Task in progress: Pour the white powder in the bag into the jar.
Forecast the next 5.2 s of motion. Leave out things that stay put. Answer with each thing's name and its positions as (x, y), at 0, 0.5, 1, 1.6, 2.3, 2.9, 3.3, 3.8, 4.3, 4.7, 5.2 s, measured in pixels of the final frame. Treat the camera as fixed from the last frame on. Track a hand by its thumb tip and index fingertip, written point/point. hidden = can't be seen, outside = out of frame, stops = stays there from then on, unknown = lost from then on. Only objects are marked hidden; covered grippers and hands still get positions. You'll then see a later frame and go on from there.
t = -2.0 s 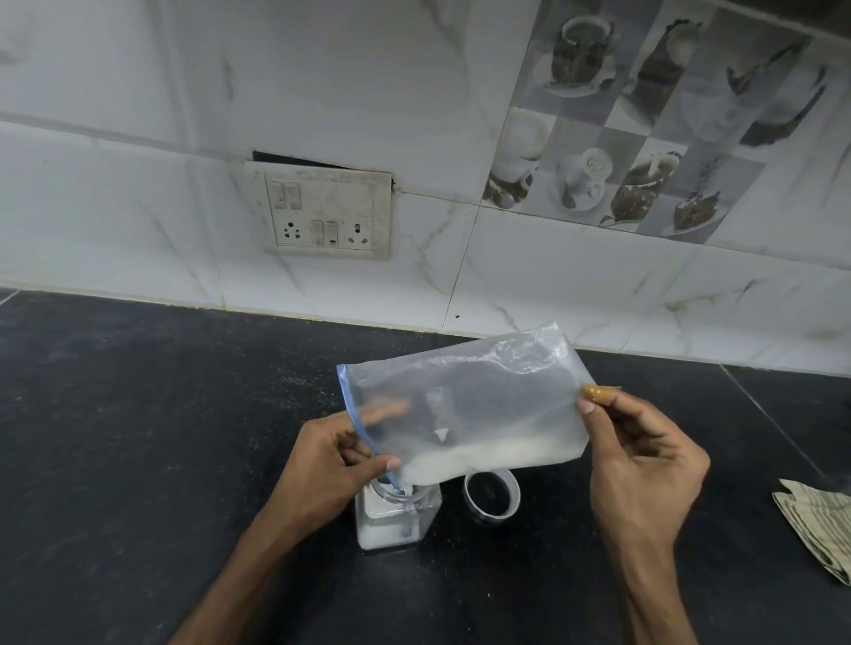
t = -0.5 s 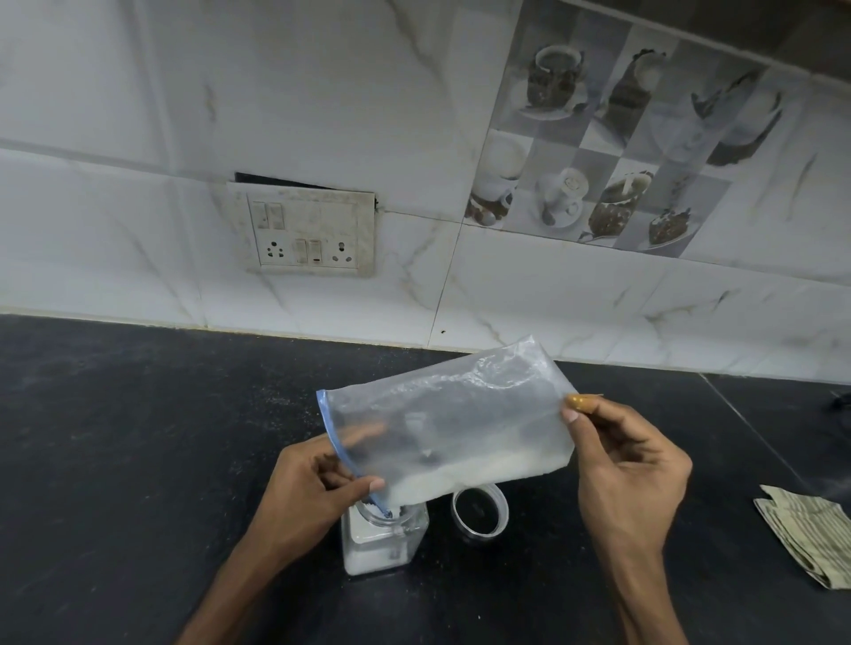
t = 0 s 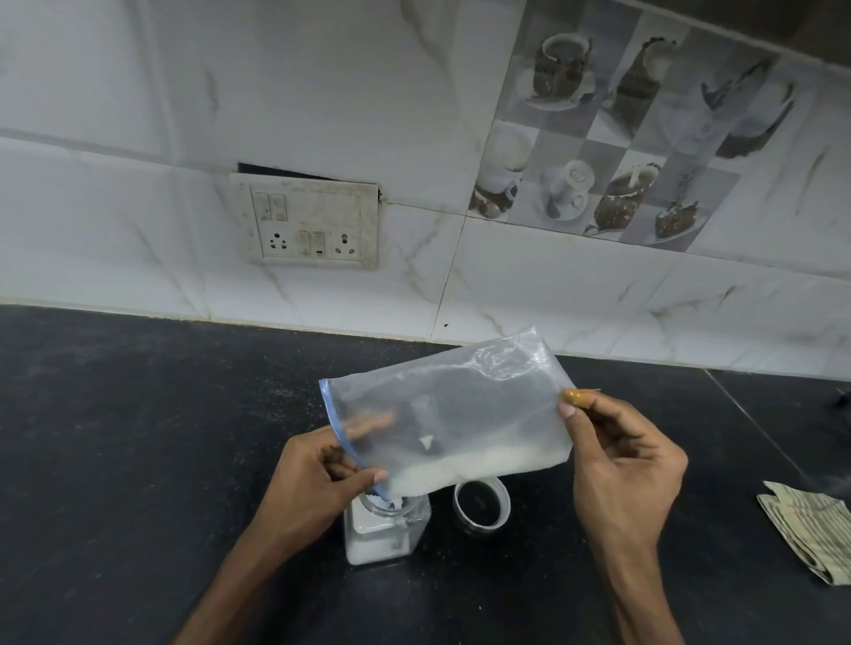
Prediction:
right hand: (565, 404)/(576, 386) (562, 411)/(571, 395) (565, 409)/(573, 393) (567, 406)/(578, 394) (566, 405)/(581, 391) (564, 407)/(575, 391) (539, 437)/(567, 372) (552, 428)/(567, 383) (527, 456)/(568, 397) (530, 451)/(573, 406) (535, 453)/(581, 414)

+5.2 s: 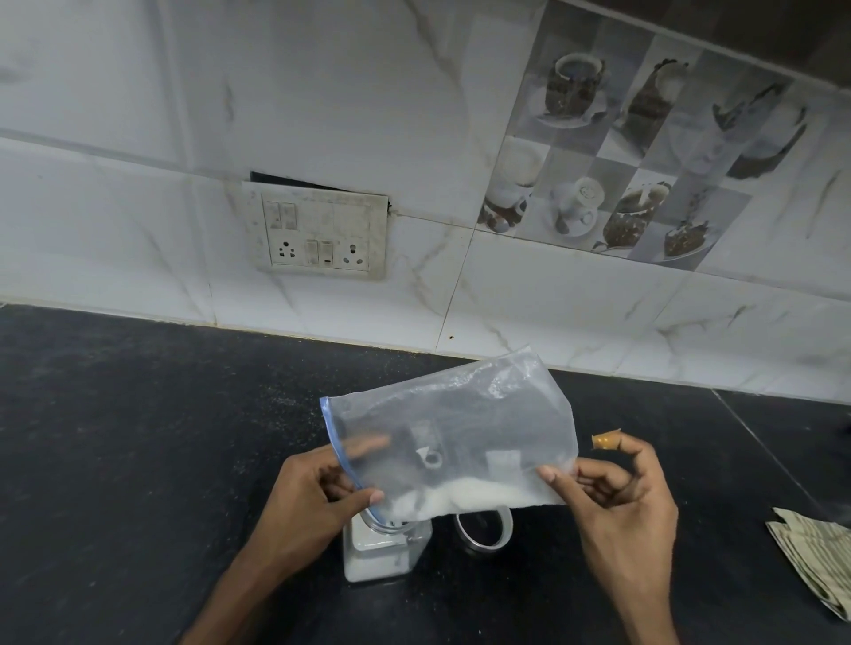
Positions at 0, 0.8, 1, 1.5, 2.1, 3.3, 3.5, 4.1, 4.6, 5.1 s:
left hand: (381, 495)/(389, 437) (379, 492)/(389, 436) (380, 493)/(385, 435) (379, 492)/(386, 430) (381, 492)/(388, 430) (382, 492)/(387, 432) (383, 490)/(387, 430) (378, 495)/(381, 456) (379, 496)/(386, 434) (377, 495)/(384, 441)
right hand: (542, 474)/(590, 435) (553, 462)/(597, 431) (551, 462)/(594, 431) (551, 458)/(595, 429) (552, 455)/(593, 424) (555, 456)/(594, 422) (555, 454)/(594, 422) (537, 488)/(560, 420) (522, 478)/(547, 436) (518, 482)/(551, 432)

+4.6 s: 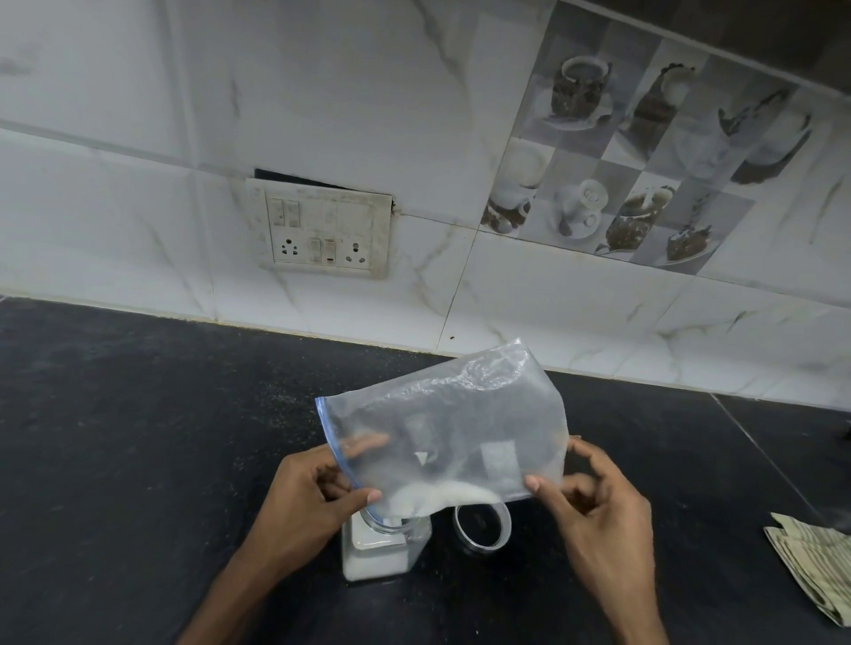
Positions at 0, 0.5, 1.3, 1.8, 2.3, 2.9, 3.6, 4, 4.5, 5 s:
right hand: (524, 479)/(549, 437) (520, 483)/(554, 434) (524, 480)/(561, 438) (528, 476)/(568, 432) (530, 476)/(570, 439) stops

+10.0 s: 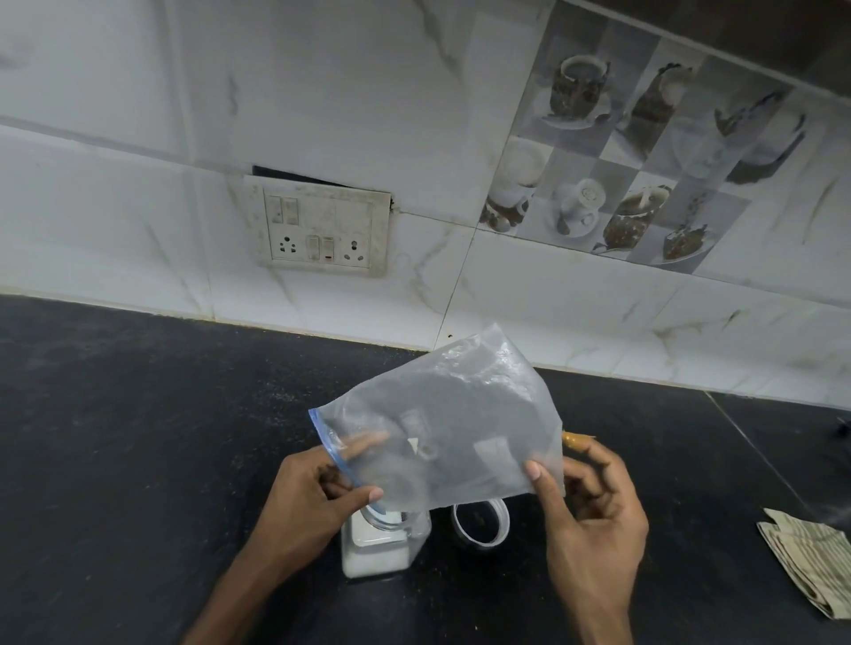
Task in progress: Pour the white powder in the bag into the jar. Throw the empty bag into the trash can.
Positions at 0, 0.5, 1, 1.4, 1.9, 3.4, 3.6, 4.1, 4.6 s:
clear plastic zip bag with blue seal: (441, 424) (452, 426) (478, 385) (467, 446) (459, 471) (371, 531) (371, 541) (346, 547) (304, 599)
left hand: (379, 495)/(380, 435) (379, 489)/(386, 429) (397, 388)/(412, 367) (425, 383)/(454, 366) (378, 482)/(352, 411) (364, 565)/(379, 487) (351, 520)/(348, 477) (291, 463)/(317, 515) (284, 599)/(281, 575)
right hand: (531, 464)/(565, 435) (541, 466)/(578, 439) (588, 456)/(694, 412) (493, 464)/(502, 428) (504, 471)/(504, 474) (398, 528)/(397, 499) (405, 528)/(408, 495) (385, 532)/(395, 516) (372, 580)/(369, 562)

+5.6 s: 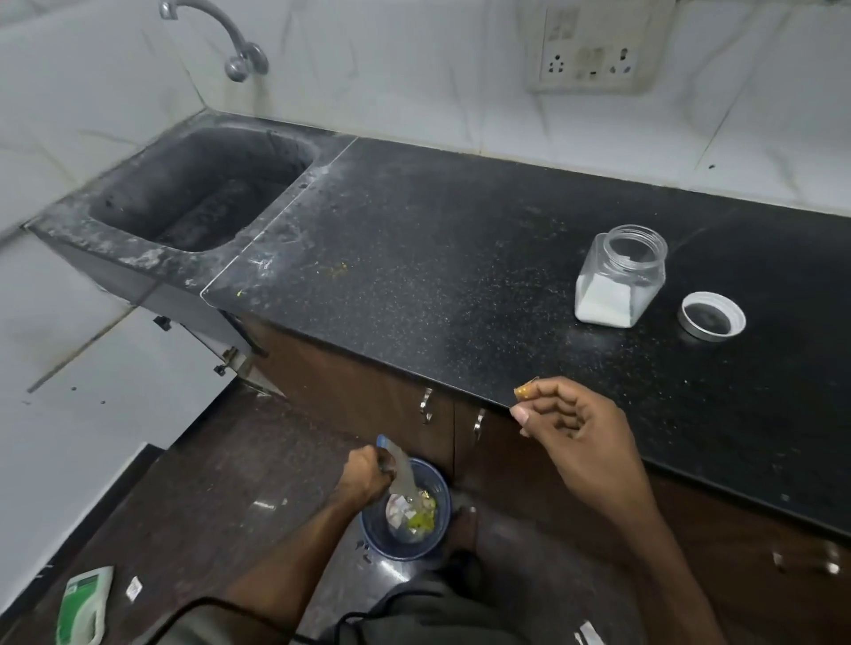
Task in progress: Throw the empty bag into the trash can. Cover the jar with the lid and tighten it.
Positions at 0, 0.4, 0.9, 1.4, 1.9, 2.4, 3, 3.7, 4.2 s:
clear plastic zip bag with blue seal: (399, 469) (416, 485) (448, 480) hidden hidden hidden hidden hidden hidden
round metal-rimmed jar lid: (711, 318) (711, 318) (711, 318) (711, 318) (705, 316) (722, 228) (639, 225) stops
left hand: (391, 474)/(388, 467) (397, 476)/(404, 461) (485, 258)/(492, 248) (671, 268)/(646, 202) (678, 257)/(650, 200) (673, 237)/(649, 181) (661, 237)/(634, 165) (667, 249)/(631, 171) (662, 240)/(631, 171)
right hand: (515, 413)/(517, 398) (569, 428)/(580, 401) (590, 320)/(599, 301) (669, 301)/(688, 281) (649, 304)/(680, 269) (692, 199)/(737, 188) (617, 217)/(649, 194) (628, 231)/(664, 192) (624, 227)/(647, 182)

